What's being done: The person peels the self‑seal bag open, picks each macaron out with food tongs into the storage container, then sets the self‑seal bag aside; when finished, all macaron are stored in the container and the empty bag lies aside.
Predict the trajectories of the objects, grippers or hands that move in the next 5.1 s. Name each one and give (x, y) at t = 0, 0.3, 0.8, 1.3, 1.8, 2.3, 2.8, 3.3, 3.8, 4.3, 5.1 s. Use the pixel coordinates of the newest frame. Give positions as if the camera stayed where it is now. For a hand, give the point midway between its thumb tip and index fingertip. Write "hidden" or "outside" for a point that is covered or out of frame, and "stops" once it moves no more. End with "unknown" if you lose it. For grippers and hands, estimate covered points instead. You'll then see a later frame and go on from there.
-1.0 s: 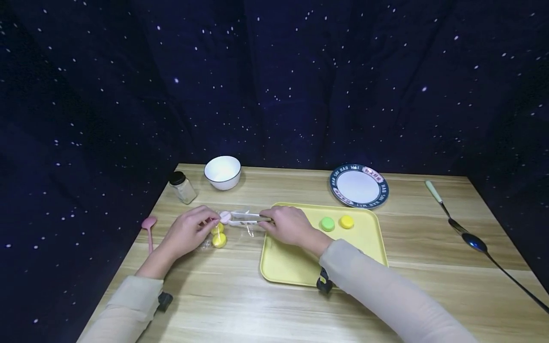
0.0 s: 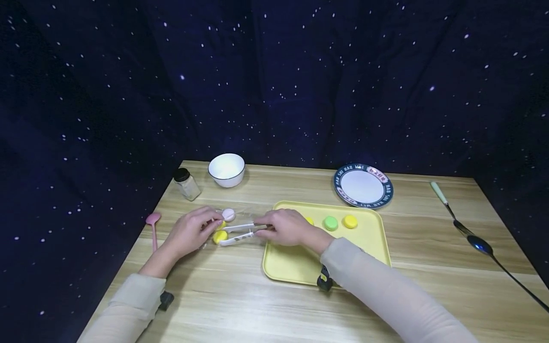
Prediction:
white and yellow food tongs: (244, 232) (252, 231) (300, 220) (384, 233) (395, 238) (348, 218) (285, 218) (249, 221) (237, 221) stops
yellow macaron: (220, 236) (227, 235) (272, 219) (347, 233) (355, 236) stops
right hand: (250, 227) (257, 225) (306, 218) (384, 229) (393, 234) (350, 217) (288, 218) (256, 219) (245, 218) stops

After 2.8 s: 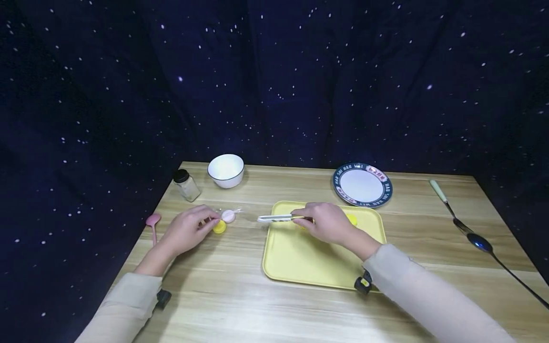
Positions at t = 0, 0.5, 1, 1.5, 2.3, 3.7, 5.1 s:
white and yellow food tongs: (284, 218) (248, 222) (237, 222) (238, 221) (241, 223) stops
left hand: (216, 219) (217, 219) (216, 218) (213, 215) (213, 217) (198, 220) (201, 222)
right hand: (287, 218) (255, 219) (244, 218) stops

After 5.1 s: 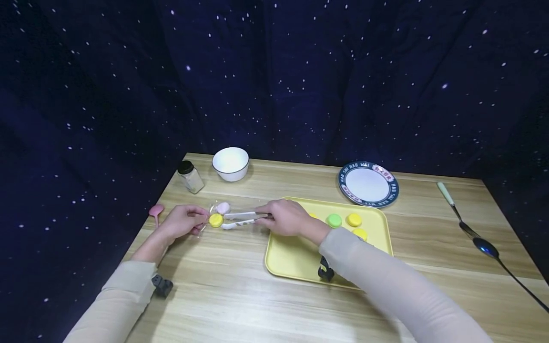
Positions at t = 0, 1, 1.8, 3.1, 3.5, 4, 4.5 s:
white and yellow food tongs: (246, 219) (239, 224) (297, 209) (278, 220) (279, 220) (277, 220) (283, 217)
yellow macaron: (216, 220) (216, 227) (259, 225) (256, 223) (256, 222) (256, 224) (263, 219)
left hand: (204, 215) (204, 215) (204, 215) (203, 202) (230, 213) (227, 213) (226, 212)
right hand: (249, 216) (244, 221) (300, 209) (281, 218) (281, 218) (278, 218) (286, 215)

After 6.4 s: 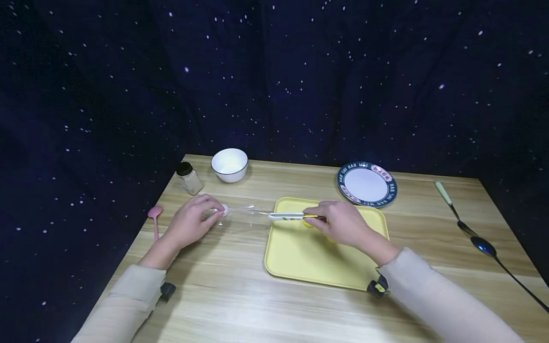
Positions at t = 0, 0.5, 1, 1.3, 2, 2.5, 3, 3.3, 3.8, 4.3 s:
white and yellow food tongs: (294, 216) (267, 219) (246, 215) (240, 212) (239, 213) (240, 214) (241, 213) (241, 213) (246, 215) (264, 215)
clear self-seal bag: (240, 216) (240, 217) (237, 218) (235, 218) (229, 220) (229, 222) (229, 222) stops
pale pink macaron: (224, 210) (224, 210) (224, 210) (222, 210) (217, 211) (219, 213) (220, 211) (221, 212) (226, 215) (243, 217)
left hand: (220, 211) (221, 211) (220, 212) (221, 211) (195, 201) (200, 210) (201, 215) stops
right hand: (299, 217) (272, 216) (253, 215) (246, 213) (244, 215) (245, 215) (245, 213) (245, 213) (250, 213) (267, 214)

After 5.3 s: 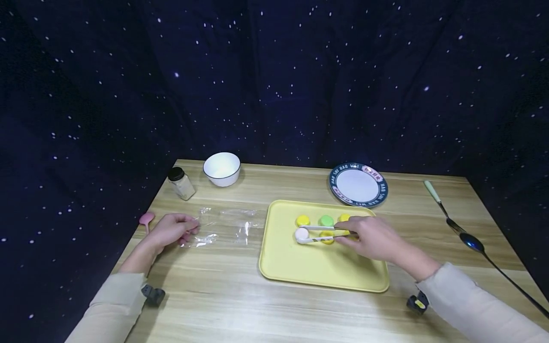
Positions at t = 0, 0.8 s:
white and yellow food tongs: (329, 234) (401, 217)
right hand: (328, 232) (401, 219)

